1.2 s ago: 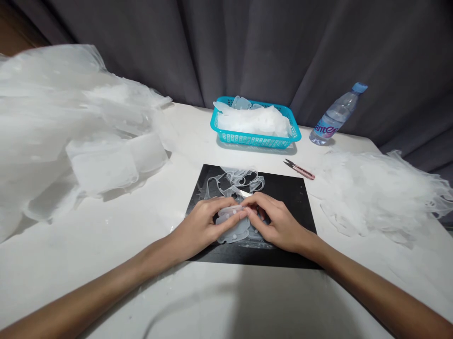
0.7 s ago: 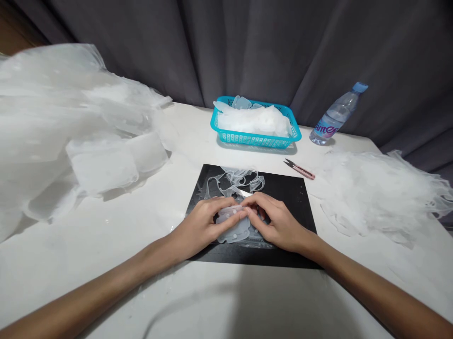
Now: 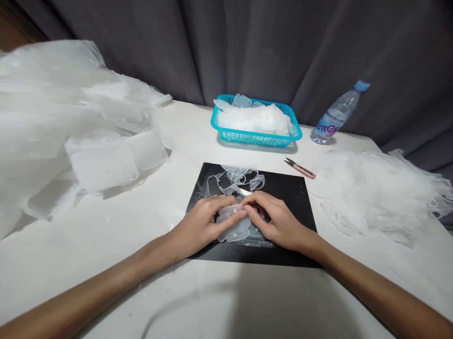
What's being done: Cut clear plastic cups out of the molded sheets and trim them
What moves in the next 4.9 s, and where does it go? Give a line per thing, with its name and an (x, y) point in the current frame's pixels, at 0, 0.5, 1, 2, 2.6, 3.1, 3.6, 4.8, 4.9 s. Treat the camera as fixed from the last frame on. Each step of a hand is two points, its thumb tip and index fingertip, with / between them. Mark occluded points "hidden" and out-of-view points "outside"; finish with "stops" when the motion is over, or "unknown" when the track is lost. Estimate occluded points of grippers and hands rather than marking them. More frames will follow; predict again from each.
clear molded plastic piece: (233, 223) (233, 223) (233, 223) (234, 223) (234, 223) (234, 223) (234, 223) (237, 214) (237, 214)
left hand: (247, 212)/(242, 217) (247, 213)/(241, 219) (247, 213)/(242, 218) (247, 213)/(244, 216) (247, 215)/(244, 216) (247, 214)/(243, 217) (247, 214)/(241, 218) (242, 202)/(239, 216) (242, 202)/(238, 217)

